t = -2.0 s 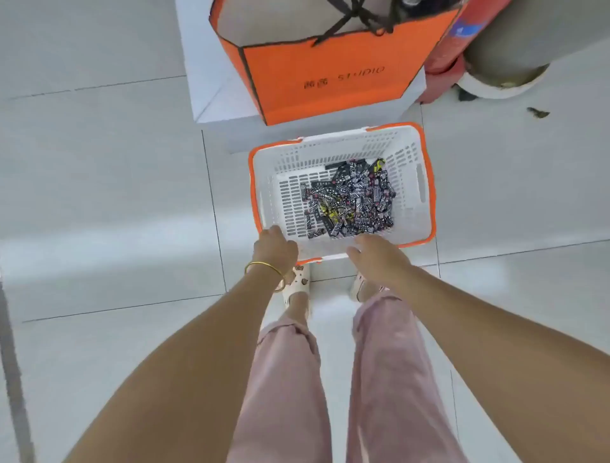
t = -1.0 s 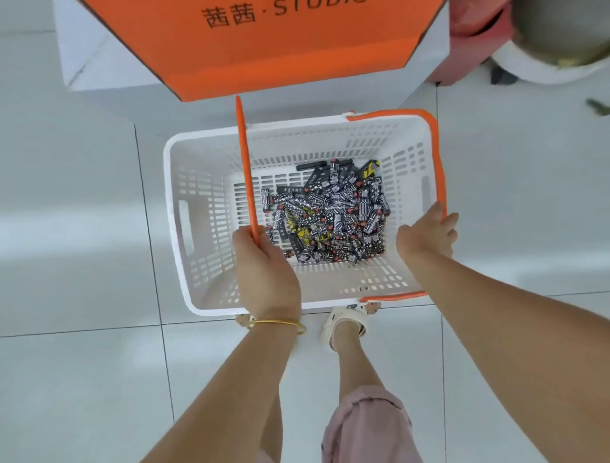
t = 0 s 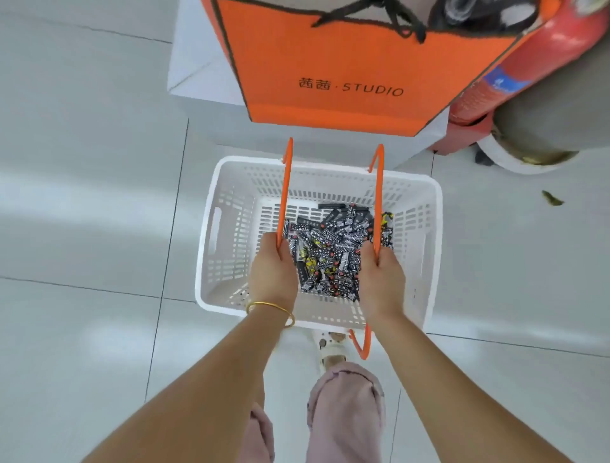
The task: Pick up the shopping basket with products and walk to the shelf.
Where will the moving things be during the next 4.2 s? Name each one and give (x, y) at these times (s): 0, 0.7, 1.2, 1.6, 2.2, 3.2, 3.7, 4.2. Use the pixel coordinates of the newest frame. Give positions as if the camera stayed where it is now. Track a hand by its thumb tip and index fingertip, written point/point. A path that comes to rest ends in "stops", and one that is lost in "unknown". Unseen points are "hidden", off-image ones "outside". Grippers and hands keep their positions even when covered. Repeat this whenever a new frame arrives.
white shopping basket with orange handles: (319, 243) outside outside hidden hidden hidden outside outside
left hand: (280, 239)/(286, 247) outside outside unknown
right hand: (365, 239)/(365, 264) outside outside unknown

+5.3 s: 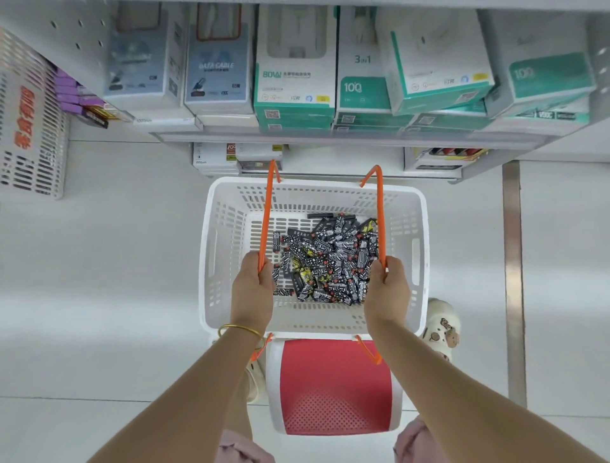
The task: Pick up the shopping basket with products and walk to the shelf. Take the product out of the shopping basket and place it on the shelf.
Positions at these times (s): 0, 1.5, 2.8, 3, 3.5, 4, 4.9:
white shopping basket with orange handles: (315, 258) (318, 262) (309, 258) (309, 259) (298, 257) stops
left hand: (264, 263)/(267, 270) (300, 208)/(313, 187) (280, 193)/(292, 173) (276, 205)/(293, 184) (337, 266)/(344, 226) (344, 262)/(346, 230) (332, 224)/(305, 202)
right hand: (380, 260)/(373, 267) (343, 204)/(329, 195) (335, 190)/(321, 172) (332, 187)/(318, 174) (369, 226)/(355, 223) (371, 226)/(362, 224) (362, 211)/(355, 208)

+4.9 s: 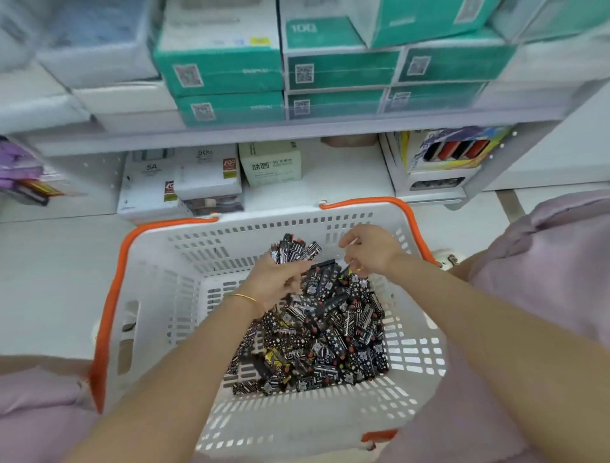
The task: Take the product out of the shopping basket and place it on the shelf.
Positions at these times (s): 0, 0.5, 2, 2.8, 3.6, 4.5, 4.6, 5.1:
bunch of black-and-white patterned lighters: (294, 252) (231, 229) hidden hidden hidden hidden hidden hidden
left hand: (314, 269)/(276, 250) (259, 255)/(251, 246) unknown
right hand: (352, 246)/(342, 246) (282, 235)/(269, 221) unknown

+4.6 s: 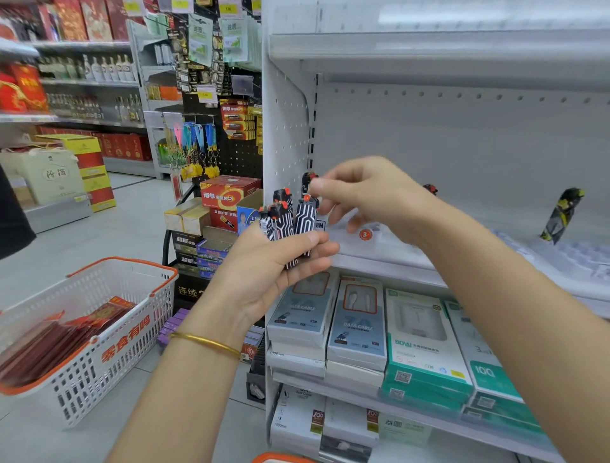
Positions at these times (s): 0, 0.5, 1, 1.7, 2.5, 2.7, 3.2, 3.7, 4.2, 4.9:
bunch of black-and-white patterned lighters: (289, 224) (281, 228) (277, 227) (278, 221) (279, 224) (279, 224) (283, 227) (288, 228) (279, 225) (272, 222)
black-and-white striped lighter: (305, 218) (332, 178) (313, 184) hidden hidden hidden hidden hidden hidden hidden
black-and-white diagonal-patterned lighter: hidden hidden hidden hidden hidden hidden hidden hidden (314, 207) (331, 185)
left hand: (321, 234)/(326, 224) (321, 232)/(322, 225) (315, 228)/(315, 217) (316, 220)/(322, 220) (314, 227)/(311, 224) (314, 227)/(311, 226) (320, 232)/(318, 230) (324, 231)/(326, 226) (319, 222)/(319, 215) (314, 221)/(304, 225)
right hand: (310, 189)/(309, 198) (342, 166)/(342, 157) (324, 168)/(320, 160) (316, 183)/(315, 175) (304, 179)/(302, 167) (309, 182)/(304, 170) (320, 178)/(307, 175) (325, 176)/(306, 169) (319, 190)/(312, 187) (336, 176)/(328, 157)

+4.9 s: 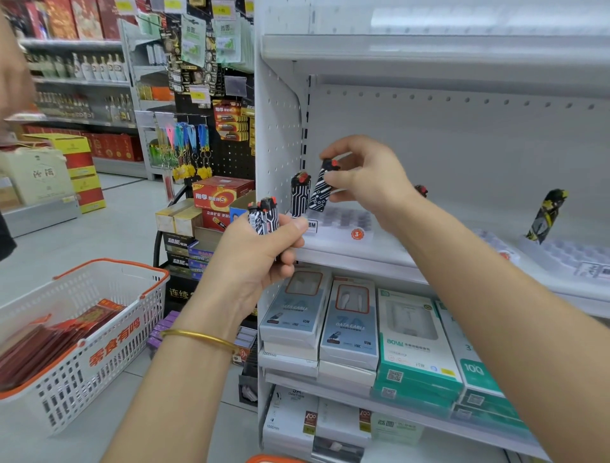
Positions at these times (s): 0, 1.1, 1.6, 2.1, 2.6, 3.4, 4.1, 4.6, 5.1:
bunch of black-and-white patterned lighters: (264, 221) (270, 226) (273, 227) (288, 228) (271, 224) (267, 228) (269, 228) (282, 225) hidden
black-and-white diagonal-patterned lighter: (323, 185) (297, 196) (298, 199) (297, 192) (297, 192) hidden hidden hidden hidden
black-and-white line-patterned lighter: (270, 220) (277, 226) (280, 226) (296, 231) (307, 211) (299, 195) (296, 201) (296, 190) (296, 190)
black-and-white patterned lighter: (256, 221) (263, 226) (266, 227) (276, 224) (271, 224) (267, 228) (269, 228) (282, 225) (319, 207)
left hand: (306, 220)/(296, 224) (311, 233)/(298, 231) (314, 235)/(301, 235) (316, 229)/(323, 220) (311, 230)/(318, 218) (301, 231)/(297, 237) (303, 232)/(300, 237) (314, 228)/(310, 233) (313, 226)/(313, 212)
right hand: (328, 177)/(320, 158) (301, 189)/(291, 176) (303, 181)/(292, 170) (300, 191)/(292, 194) (312, 194)/(309, 192) (306, 176)/(300, 169) (300, 178)/(290, 171) (303, 190)/(289, 187) (326, 186)/(327, 193)

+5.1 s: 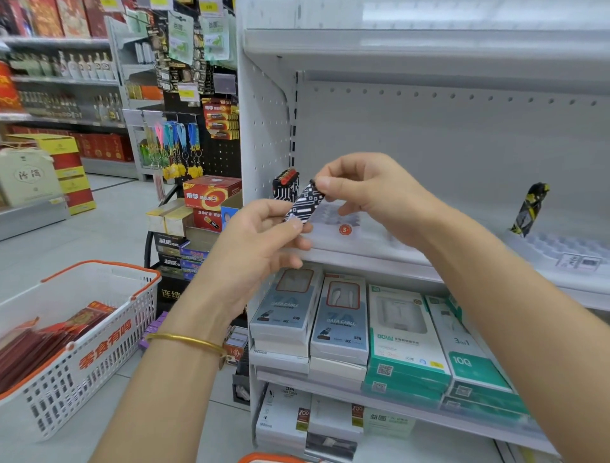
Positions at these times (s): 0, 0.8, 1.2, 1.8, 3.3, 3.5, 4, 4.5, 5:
black-and-white patterned lighter: (306, 202) (314, 192) (322, 181) (307, 184) hidden hidden hidden hidden hidden
left hand: (300, 221)/(300, 207) (315, 203)/(314, 182) (315, 210)/(310, 227) (317, 227)/(315, 229) outside outside outside outside outside
right hand: (312, 181)/(313, 188) (318, 171)/(324, 167) (319, 164)/(323, 156) (312, 175)/(302, 162) outside outside outside outside outside

